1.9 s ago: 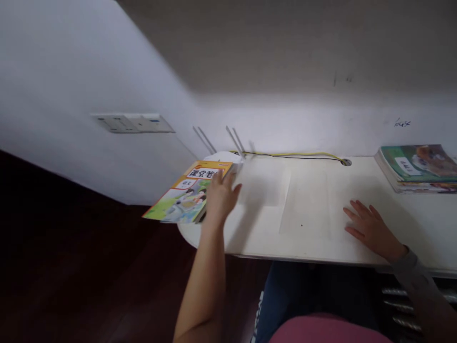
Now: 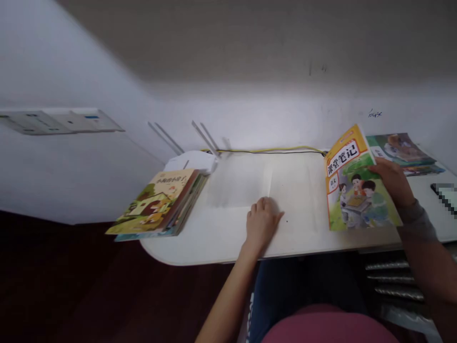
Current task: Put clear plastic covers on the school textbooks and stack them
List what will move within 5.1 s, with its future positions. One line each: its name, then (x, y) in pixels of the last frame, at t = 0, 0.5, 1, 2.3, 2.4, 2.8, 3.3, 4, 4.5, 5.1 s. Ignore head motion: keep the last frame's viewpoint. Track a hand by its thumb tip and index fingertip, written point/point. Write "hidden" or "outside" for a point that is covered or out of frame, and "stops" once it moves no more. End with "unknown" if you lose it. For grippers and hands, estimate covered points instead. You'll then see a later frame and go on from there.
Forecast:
yellow textbook with cartoon children: (357, 183) (324, 192) (301, 198) (292, 199) (292, 198) (290, 198) (281, 198) (281, 197) (292, 196) (294, 196)
left hand: (280, 211)/(270, 199) (272, 212)/(269, 206) (262, 210)/(264, 198) (258, 220)/(257, 208) (258, 220)/(257, 209) (255, 221)/(254, 210) (250, 221)/(255, 212) (291, 219)/(273, 195) (327, 221)/(336, 209) (332, 223)/(341, 213)

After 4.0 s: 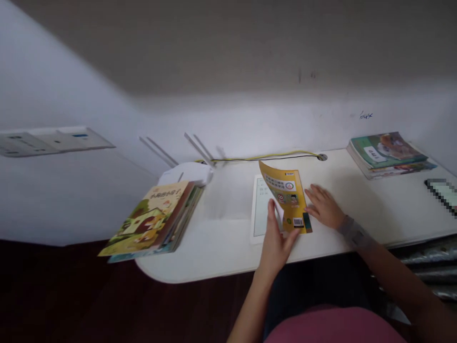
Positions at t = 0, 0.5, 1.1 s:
yellow textbook with cartoon children: (279, 204) (291, 202) (293, 201)
left hand: (291, 226)/(271, 203) (327, 224)/(336, 212) (332, 225)/(341, 215)
right hand: (307, 210)/(307, 193) (339, 229)/(337, 211) (345, 224)/(343, 210)

